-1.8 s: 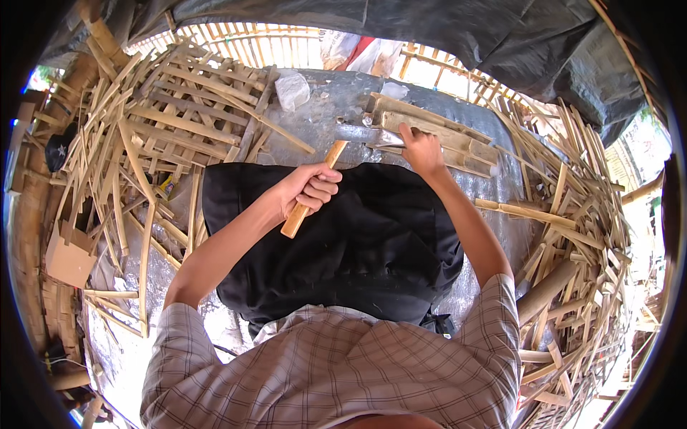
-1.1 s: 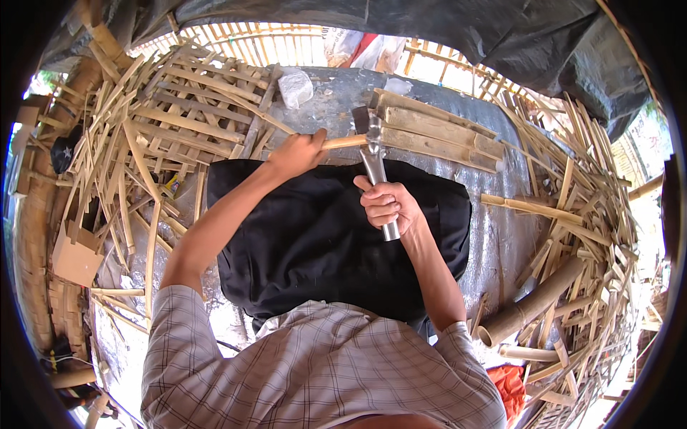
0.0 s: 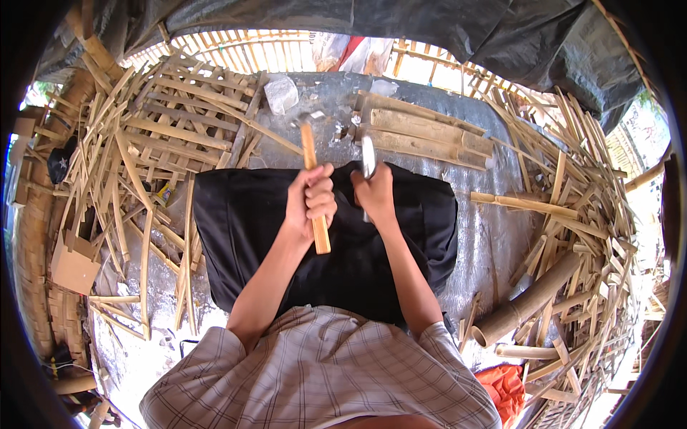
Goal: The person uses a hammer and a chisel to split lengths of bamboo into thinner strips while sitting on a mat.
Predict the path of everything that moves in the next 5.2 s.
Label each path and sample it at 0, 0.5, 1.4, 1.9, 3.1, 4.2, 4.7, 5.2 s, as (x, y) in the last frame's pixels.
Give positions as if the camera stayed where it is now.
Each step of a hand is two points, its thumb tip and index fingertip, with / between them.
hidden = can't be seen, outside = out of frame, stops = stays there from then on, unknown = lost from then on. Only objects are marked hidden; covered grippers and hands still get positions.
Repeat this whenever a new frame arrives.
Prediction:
hammer with wooden handle: (313, 180) (310, 180) (289, 175) (277, 128) (276, 145) (296, 141) (295, 153) (386, 115)
steel chisel with metal handle: (368, 163) (360, 160) (403, 115) (407, 152) (377, 135) (384, 153) (418, 151) (406, 149)
split bamboo slab: (432, 129) (432, 129) (432, 129) (432, 129) (432, 129) (432, 129) (432, 129) (455, 128)
left hand: (318, 167)/(309, 181) (314, 168)/(305, 184) (304, 184)/(281, 197) (279, 135)/(274, 133) (289, 144)/(279, 150) (303, 144)/(298, 152) (302, 154)/(295, 161) (397, 116)/(389, 116)
right hand: (357, 175)/(361, 176) (350, 170)/(352, 171) (415, 136)/(415, 130) (391, 168)/(405, 174) (368, 153)/(379, 148) (376, 166)/(380, 166) (418, 139)/(417, 142) (407, 137)/(405, 142)

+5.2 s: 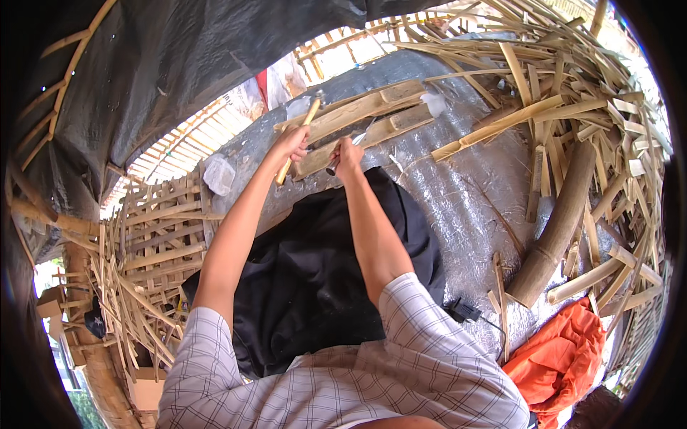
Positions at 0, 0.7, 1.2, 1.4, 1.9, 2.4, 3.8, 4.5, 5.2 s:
hammer with wooden handle: (298, 139) (311, 127) (303, 149) (289, 157) (286, 147) (263, 164) (255, 223) (240, 216) (186, 226)
steel chisel with metal handle: (346, 152) (328, 146) (322, 154) (325, 153) (318, 166) (304, 157) (256, 170) (257, 169) (218, 187)
split bamboo slab: (360, 108) (344, 90) (312, 107) (305, 110) (303, 111) (265, 97) (218, 183) (200, 156) (144, 222)
left hand: (310, 132)/(301, 139) (320, 124)/(318, 128) (312, 145)/(303, 150) (297, 150)/(294, 155) (297, 146)/(293, 147) (272, 160)/(269, 168) (252, 193)/(254, 201) (239, 186)/(240, 205) (176, 204)/(194, 228)
right hand: (339, 140)/(339, 146) (321, 141)/(320, 148) (313, 152)/(318, 156) (315, 155)/(317, 163) (305, 157)/(311, 160) (295, 165)/(300, 165) (261, 189)/(263, 172) (247, 177)/(265, 177) (211, 206)/(224, 203)

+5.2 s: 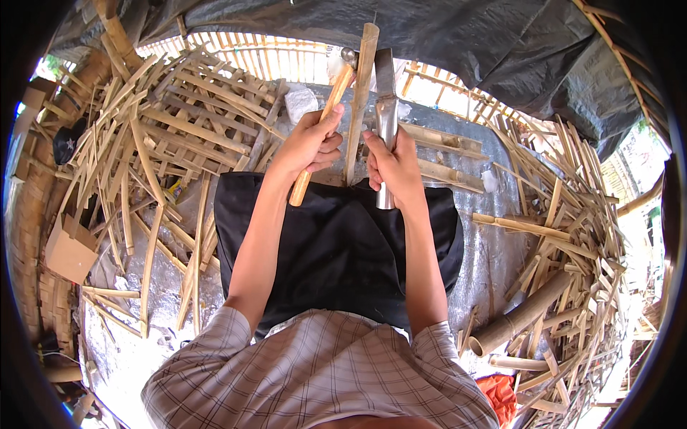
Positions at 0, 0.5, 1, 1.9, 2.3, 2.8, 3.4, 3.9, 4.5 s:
hammer with wooden handle: (324, 127) (323, 129) (324, 117) (315, 97) (305, 100) (306, 95) (292, 111) (315, 63) (308, 70)
steel chisel with metal handle: (386, 127) (409, 121) (425, 86) (430, 72) (445, 57) (467, 44) (432, 70) (419, 70) (380, 73)
split bamboo slab: (361, 97) (364, 99) (369, 99) (364, 103) (363, 101) (367, 99) (373, 109) (371, 109) (366, 102)
left hand: (341, 104)/(326, 134) (342, 115)/(323, 144) (341, 102)/(329, 131) (345, 79)/(312, 111) (337, 80)/(303, 112) (338, 80)/(302, 113) (306, 86)/(291, 128) (338, 26)/(323, 68) (326, 37)/(332, 75)
right hand: (367, 133)/(374, 140) (391, 141)/(394, 140) (418, 110)/(420, 106) (419, 99)/(434, 108) (438, 86)/(444, 88) (441, 66)/(446, 65) (434, 95)/(439, 95) (428, 91)/(435, 92) (383, 86)/(384, 77)

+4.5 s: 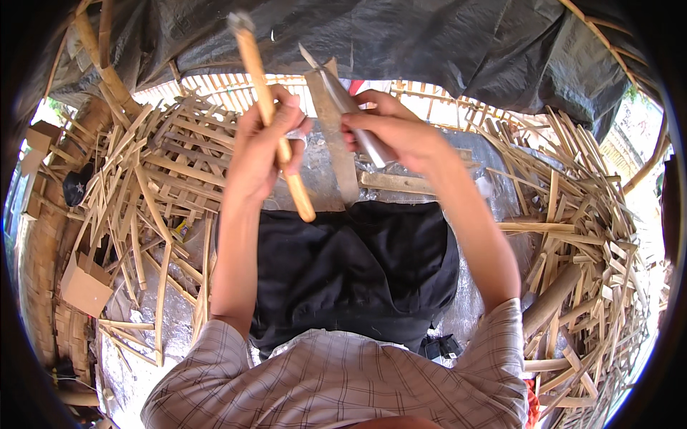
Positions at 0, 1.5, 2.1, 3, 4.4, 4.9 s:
hammer with wooden handle: (270, 116) (360, 165) (398, 180) (405, 129) (376, 127) (388, 125)
steel chisel with metal handle: (343, 104) (338, 141) (251, 132) (313, 136) (279, 111) (328, 132)
split bamboo slab: (335, 134) (358, 123) (311, 140) (346, 144) (336, 137) (348, 135)
left hand: (280, 85)/(293, 117) (367, 141)/(356, 145) (265, 132)/(266, 140) (326, 137)/(322, 148) (291, 104)/(298, 122) (342, 130)/(334, 142)
right hand: (346, 117)/(350, 107) (336, 179)/(344, 158) (385, 191)/(392, 196) (408, 156)/(420, 157) (377, 148)/(388, 149) (384, 147)/(393, 150)

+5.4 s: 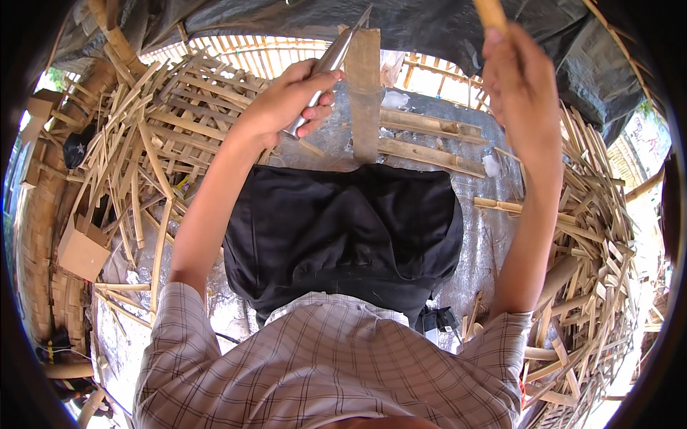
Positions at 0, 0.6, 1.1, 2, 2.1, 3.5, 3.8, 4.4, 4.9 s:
hammer with wooden handle: (500, 38) (438, 64) (457, 85) (473, 42) (489, 17) (488, 45) (475, 54) (540, 43) (469, 80)
steel chisel with metal handle: (327, 70) (337, 73) (353, 77) (382, 77) (382, 79) (389, 74) (395, 84) (413, 92) (365, 50)
split bamboo slab: (365, 91) (362, 90) (364, 58) (382, 59) (381, 58) (382, 54) (391, 58) (410, 68) (406, 90)
left hand: (337, 77)/(342, 82) (349, 77)/(355, 85) (361, 79)/(366, 87) (392, 89)/(390, 98) (395, 89)/(393, 96) (405, 84)/(400, 93) (414, 94)/(410, 101) (423, 106)/(423, 109) (351, 60)/(336, 62)
right hand: (482, 36)/(482, 57) (437, 87)/(451, 103) (437, 112)/(443, 117) (481, 59)/(489, 56) (486, 45)/(496, 41) (492, 65)/(500, 66) (489, 75)/(496, 74) (504, 59)/(510, 64) (473, 104)/(481, 113)

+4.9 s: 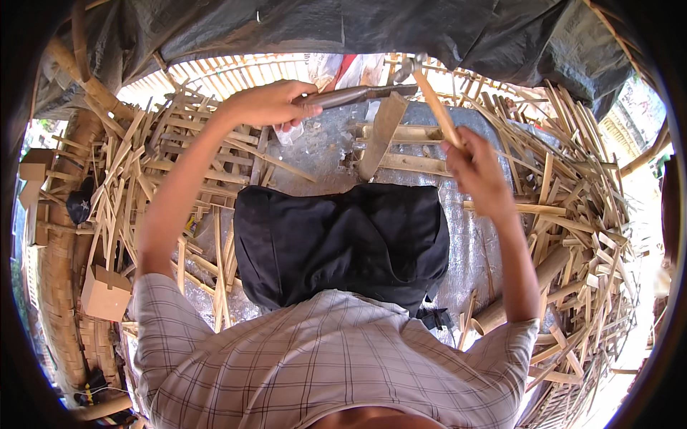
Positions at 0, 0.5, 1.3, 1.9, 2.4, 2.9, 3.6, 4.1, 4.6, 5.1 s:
hammer with wooden handle: (442, 118) (437, 124) (523, 27) (507, 47) (522, 71) (436, 204) (411, 219) (417, 229) (421, 111) (408, 26)
steel chisel with metal handle: (338, 98) (331, 75) (339, 84) (345, 87) (349, 96) (314, 130) (310, 251) (327, 192) (324, 158) (313, 158)
split bamboo slab: (382, 134) (373, 116) (377, 123) (382, 125) (386, 133) (376, 142) (316, 195) (303, 147) (302, 129) (296, 124)
left hand: (325, 114)/(312, 112) (320, 98)/(305, 90) (319, 105)/(310, 95) (315, 109)/(310, 99) (315, 112)/(314, 98) (300, 162)/(292, 160) (343, 277)/(331, 280) (342, 221)/(339, 218) (347, 189)/(340, 185) (336, 179)/(329, 175)
right hand: (447, 144)/(455, 149) (448, 134)/(457, 134) (488, 39)/(496, 44) (479, 65)/(488, 63) (495, 83)/(507, 84) (426, 209)/(431, 212) (411, 221)/(411, 226) (415, 228)/(413, 230) (427, 124)/(416, 136) (415, 66)/(421, 80)

